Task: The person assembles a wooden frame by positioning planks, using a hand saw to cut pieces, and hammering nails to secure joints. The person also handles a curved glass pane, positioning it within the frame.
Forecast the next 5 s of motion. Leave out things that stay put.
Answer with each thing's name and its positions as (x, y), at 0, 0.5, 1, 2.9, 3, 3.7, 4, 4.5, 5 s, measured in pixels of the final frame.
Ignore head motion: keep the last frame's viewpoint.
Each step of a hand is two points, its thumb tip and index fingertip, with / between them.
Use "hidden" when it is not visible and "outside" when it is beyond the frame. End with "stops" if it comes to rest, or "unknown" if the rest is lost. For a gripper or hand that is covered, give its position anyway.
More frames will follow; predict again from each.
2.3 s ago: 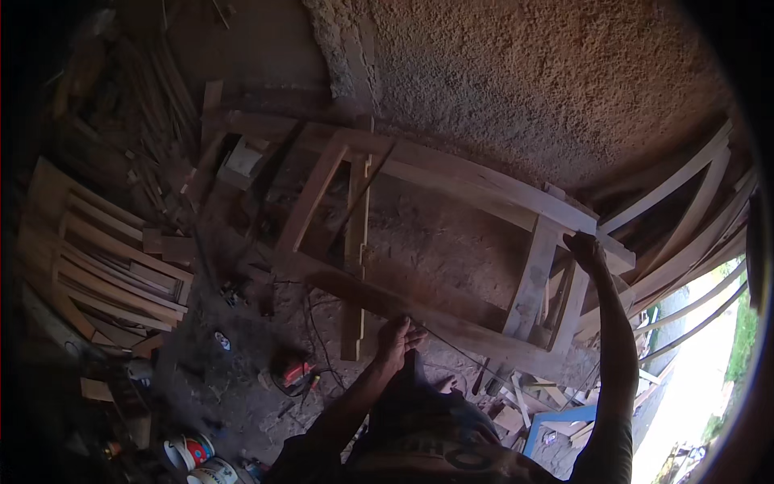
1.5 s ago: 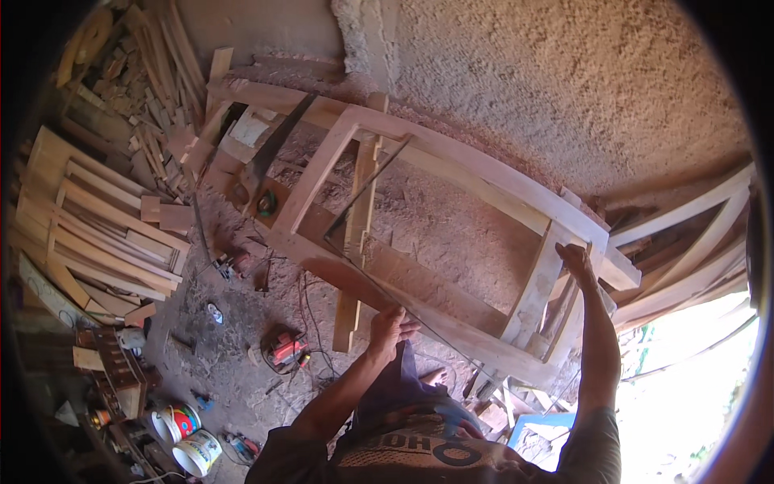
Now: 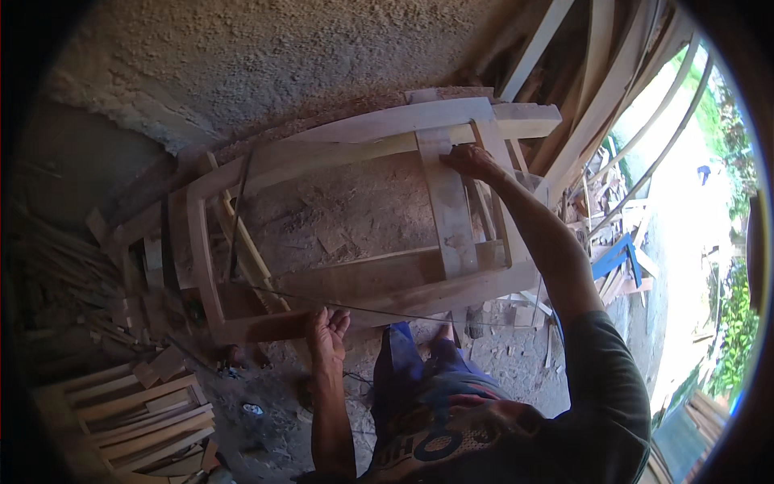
clear glass pane: (381, 227) (388, 236) (393, 222) (384, 206) stops
dark metal pliers: hidden hidden hidden (144, 317) (144, 317) (144, 317) (144, 317) (149, 318) (170, 356)
left hand: (322, 307)/(326, 307) (315, 307)/(321, 305) (309, 298)/(316, 298) (257, 363)/(259, 358) (257, 361)/(258, 356) (270, 413)/(272, 408) (211, 367)/(212, 366) (167, 326)/(161, 329) (186, 363)/(193, 361)
right hand: (441, 159)/(453, 161) (480, 167)/(479, 155) (531, 306)/(520, 312) (515, 350)/(514, 351) (513, 352)/(512, 352) (492, 346)/(496, 348) (446, 344)/(453, 346) (426, 351)/(434, 355) (463, 383)/(472, 381)

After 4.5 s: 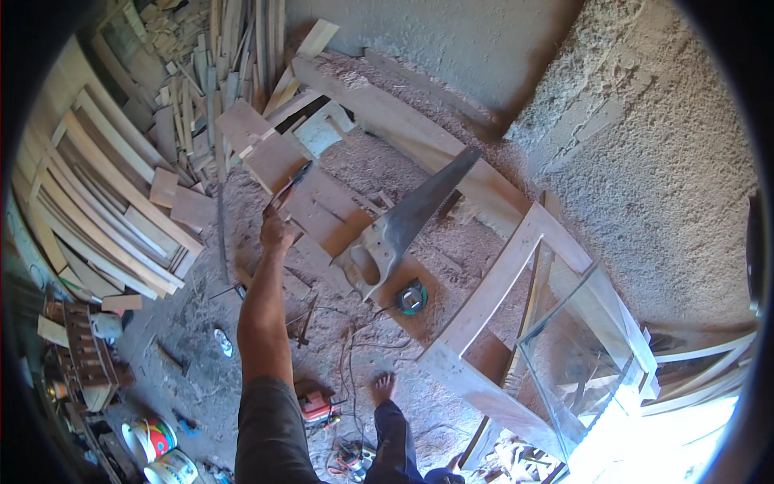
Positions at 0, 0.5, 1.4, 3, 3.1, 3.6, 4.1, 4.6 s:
clear glass pane: (587, 369) (587, 369) (587, 369) (584, 375) (585, 377) (584, 380) (580, 386) (581, 386)
dark metal pliers: (288, 189) (288, 275) outside outside outside outside outside outside
left hand: (286, 218)/(273, 209) (278, 290)/(284, 293) outside (567, 470)/(560, 473) (567, 471)/(560, 474) (567, 473)/(561, 475) (570, 473)/(568, 475) (574, 474)/(572, 474)
right hand: (486, 471)/(484, 476) outside outside outside outside outside outside outside

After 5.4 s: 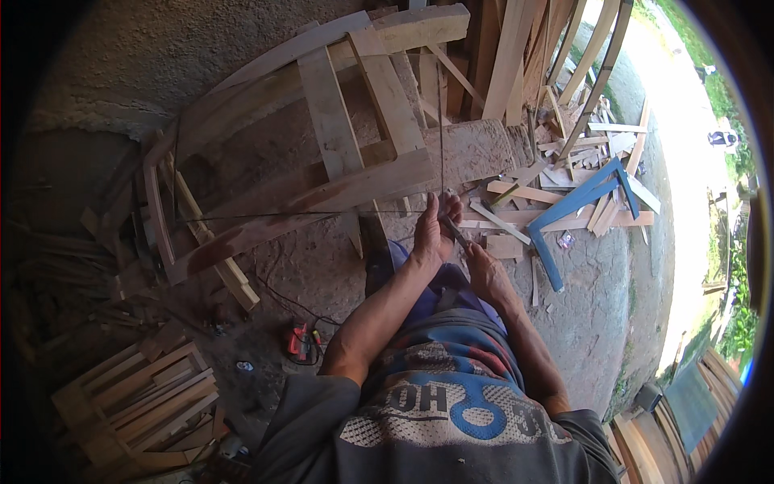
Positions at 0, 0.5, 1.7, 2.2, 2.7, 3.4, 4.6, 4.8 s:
right hand: (472, 255)/(468, 249) (472, 255)/(470, 249) (465, 266)/(465, 248) (465, 263)/(463, 252) (462, 267)/(461, 248) (460, 261)/(460, 254) (482, 246)/(474, 233) (484, 244)/(479, 235)

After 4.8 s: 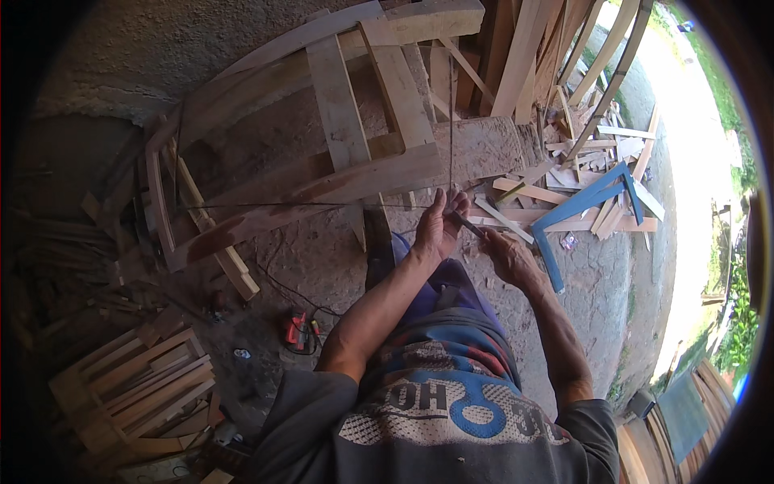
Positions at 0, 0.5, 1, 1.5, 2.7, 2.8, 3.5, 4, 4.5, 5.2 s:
dark metal pliers: (475, 231) (462, 242) (457, 241) (461, 240) (471, 237) (473, 237) (489, 232) (532, 276) (462, 253) (461, 244)
left hand: (438, 192)/(452, 193) (438, 192)/(454, 194) (439, 193)/(454, 195) (439, 192)/(454, 194) (438, 192)/(455, 194) (439, 193)/(454, 195) (448, 208)/(463, 217) (591, 134)/(594, 78) (430, 229)/(439, 244) (443, 200)/(459, 200)
right hand: (490, 242)/(484, 233) (467, 264)/(468, 250) (461, 262)/(463, 248) (465, 264)/(465, 247) (481, 254)/(479, 245) (484, 253)/(481, 242) (495, 249)/(494, 246) (524, 280)/(524, 283) (461, 274)/(463, 264) (462, 266)/(466, 250)

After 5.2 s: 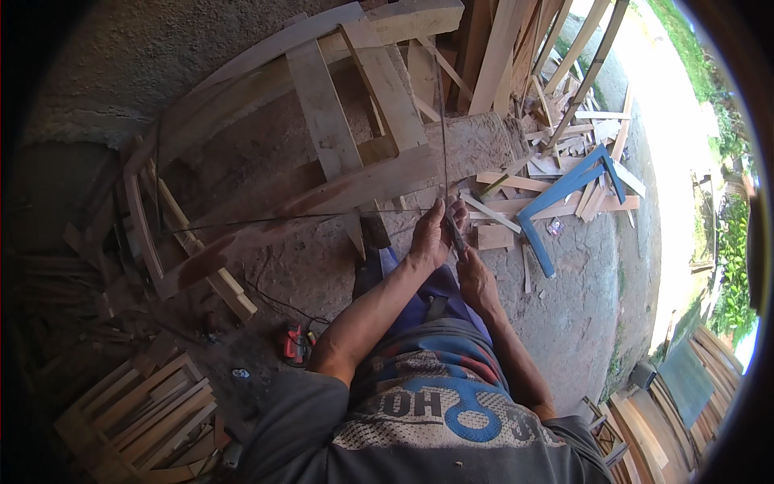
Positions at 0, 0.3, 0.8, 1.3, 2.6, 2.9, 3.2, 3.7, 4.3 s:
clear glass pane: (299, 133) (298, 133) (298, 133) (298, 134) (259, 147) (259, 147) (259, 147) (260, 146) (312, 142)
dark metal pliers: (458, 242) (457, 241) (456, 241) (458, 242) (455, 260) (384, 259) (387, 243) (495, 143) (497, 115)
left hand: (437, 200)/(453, 199) (437, 199)/(452, 199) (437, 199)/(452, 199) (436, 200)/(452, 202) (212, 253)/(200, 244) (164, 249)/(162, 243) (155, 219)/(155, 213) (171, 194)/(171, 192) (182, 184)/(186, 186)
right hand: (462, 264)/(463, 248) (462, 261)/(461, 248) (460, 262)/(459, 246) (463, 265)/(463, 253) (442, 273)/(445, 267) (368, 268)/(369, 257) (371, 242)/(374, 241) (480, 141)/(487, 136) (486, 109)/(489, 113)

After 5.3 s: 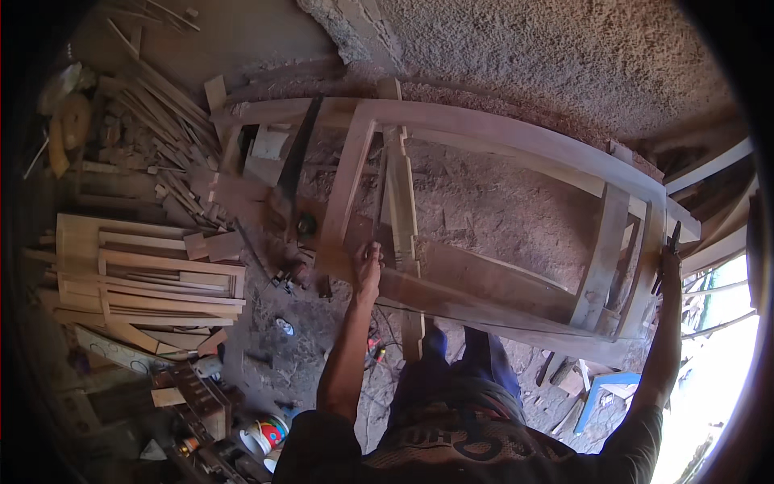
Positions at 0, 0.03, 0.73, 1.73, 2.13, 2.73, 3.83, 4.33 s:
clear glass pane: (520, 236) (521, 236) (491, 228) (481, 208) (467, 227) (466, 218) (451, 221) (451, 221)
dark metal pliers: (669, 252) (669, 251) (640, 168) (636, 141) (559, 295) (430, 369) (375, 354) (374, 349)
left hand: (374, 243)/(378, 245) (373, 247)/(378, 249) (351, 292)/(355, 289) (357, 291)/(363, 291) (368, 306)/(378, 313) (378, 313)/(388, 320) (390, 320)/(399, 327) (391, 319)/(399, 326)
right hand: (664, 244)/(663, 253) (664, 241)/(663, 251) (631, 165)/(631, 173) (626, 137)/(633, 142) (542, 304)/(546, 300) (411, 386)/(417, 384) (367, 368)/(376, 360) (365, 362)/(376, 356)

